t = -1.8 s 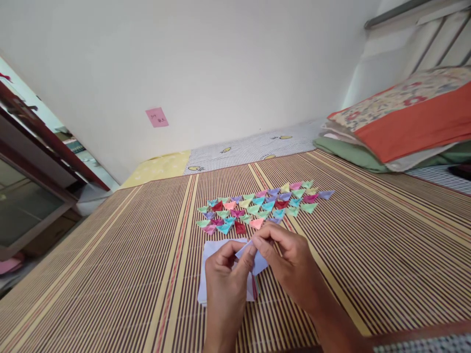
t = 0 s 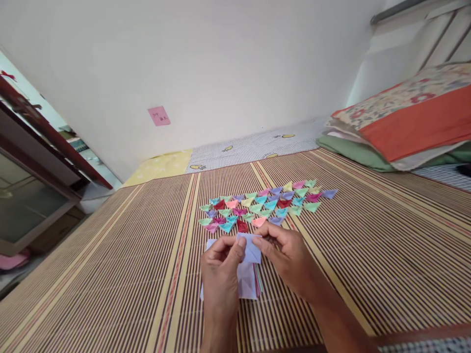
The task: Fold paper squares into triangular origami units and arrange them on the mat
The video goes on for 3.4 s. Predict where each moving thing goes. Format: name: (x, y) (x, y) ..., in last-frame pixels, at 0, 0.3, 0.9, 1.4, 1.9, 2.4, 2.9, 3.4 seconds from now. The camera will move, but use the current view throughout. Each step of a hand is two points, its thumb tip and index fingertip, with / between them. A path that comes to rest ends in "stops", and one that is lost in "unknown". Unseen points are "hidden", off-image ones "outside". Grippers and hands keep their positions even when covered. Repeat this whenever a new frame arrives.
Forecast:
lavender folded origami paper: (249, 249) (247, 252) (252, 249) (243, 245) (251, 254) (254, 246) (264, 250) (247, 245)
left hand: (246, 237)/(246, 246) (241, 236)/(241, 243) (245, 237)/(243, 251) (233, 234)/(231, 243) (247, 237)/(243, 238) (250, 240)/(246, 241) (259, 258)/(262, 249) (238, 243)/(239, 244)
right hand: (254, 236)/(256, 249) (251, 240)/(256, 253) (257, 233)/(263, 249) (244, 244)/(263, 263) (247, 244)/(253, 251) (252, 232)/(254, 245) (259, 230)/(262, 243) (259, 242)/(253, 237)

